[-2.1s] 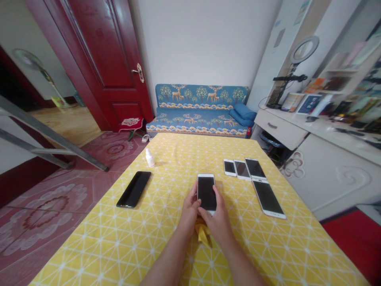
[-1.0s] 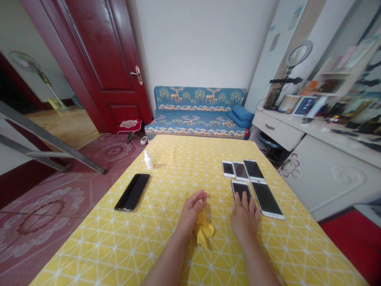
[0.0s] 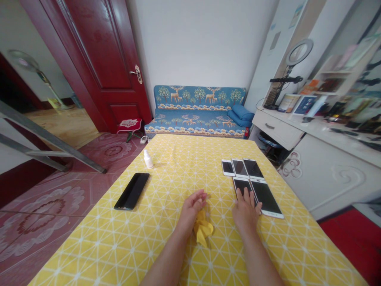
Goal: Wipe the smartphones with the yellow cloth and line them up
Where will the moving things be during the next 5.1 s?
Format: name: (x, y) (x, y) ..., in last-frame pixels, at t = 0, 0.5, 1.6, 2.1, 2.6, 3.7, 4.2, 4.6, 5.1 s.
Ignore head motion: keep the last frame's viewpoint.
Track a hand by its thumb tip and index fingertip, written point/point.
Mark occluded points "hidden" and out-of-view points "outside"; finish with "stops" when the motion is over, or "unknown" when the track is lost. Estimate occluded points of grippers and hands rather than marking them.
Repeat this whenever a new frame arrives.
black smartphone: (132, 191) (132, 191) (133, 190) (134, 189) hidden (197, 192) (206, 212) (203, 196) (207, 211)
yellow cloth: (203, 228) (203, 228) (190, 219) (190, 219) (190, 218) (190, 203) (218, 189) (193, 202) (217, 187)
left hand: (203, 198)/(204, 191) (202, 198)/(203, 192) (152, 188)/(145, 178) (141, 192)/(120, 182) unknown
right hand: (241, 204)/(238, 189) (241, 202)/(239, 189) (195, 227)/(191, 223) (194, 225)/(191, 221) (195, 224)/(191, 220) (194, 215)/(188, 208) (220, 195)/(217, 183) (194, 219)/(187, 209) (219, 194)/(216, 181)

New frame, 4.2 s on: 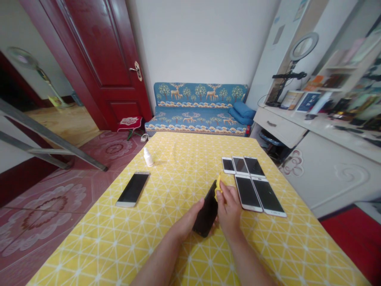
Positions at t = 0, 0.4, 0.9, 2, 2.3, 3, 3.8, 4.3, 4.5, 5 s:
black smartphone: (207, 210) (203, 194) (207, 209) (204, 214) (202, 210) (195, 190) (205, 206) (183, 191) (175, 189) (206, 193)
yellow cloth: (218, 187) (193, 200) (217, 184) (217, 182) (221, 190) (192, 202) (222, 186) (197, 196) (185, 213) (191, 240)
left hand: (203, 198)/(217, 210) (185, 190)/(205, 204) (200, 199)/(215, 207) (205, 202)/(215, 208) (199, 198)/(207, 199) (194, 195)/(196, 194) (204, 215)/(214, 210) (183, 195)/(191, 185) (178, 189)/(184, 183) (201, 200)/(200, 185)
right hand: (220, 193)/(217, 181) (194, 217)/(187, 207) (220, 192)/(217, 179) (219, 194)/(215, 183) (222, 192)/(218, 188) (195, 216)/(189, 209) (224, 193)/(223, 183) (201, 208)/(196, 197) (188, 225)/(182, 221) (207, 203)/(211, 188)

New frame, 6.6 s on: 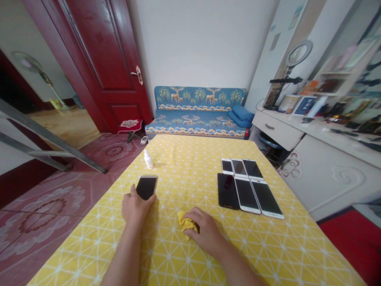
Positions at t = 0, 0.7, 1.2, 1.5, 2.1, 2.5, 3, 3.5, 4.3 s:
gold smartphone: (145, 191) (194, 192) (197, 199) (205, 210) (203, 195) (203, 205) (188, 193) (202, 211) (193, 208)
yellow cloth: (187, 222) (214, 195) (198, 200) (221, 189) (192, 202) (217, 188) (201, 202) (223, 193) (212, 196)
left hand: (154, 193)/(133, 184) (190, 190)/(196, 187) (190, 193)/(201, 197) (199, 198)/(215, 210) (185, 192)/(206, 204) (196, 197)/(213, 208) (181, 191)/(191, 191) (200, 201)/(206, 197) (189, 198)/(204, 199)
right hand: (188, 232)/(183, 221) (216, 196)/(218, 192) (201, 204)/(197, 198) (222, 193)/(220, 184) (193, 210)/(188, 203) (217, 194)/(215, 183) (202, 206)/(196, 201) (225, 200)/(222, 188) (214, 199)/(210, 190)

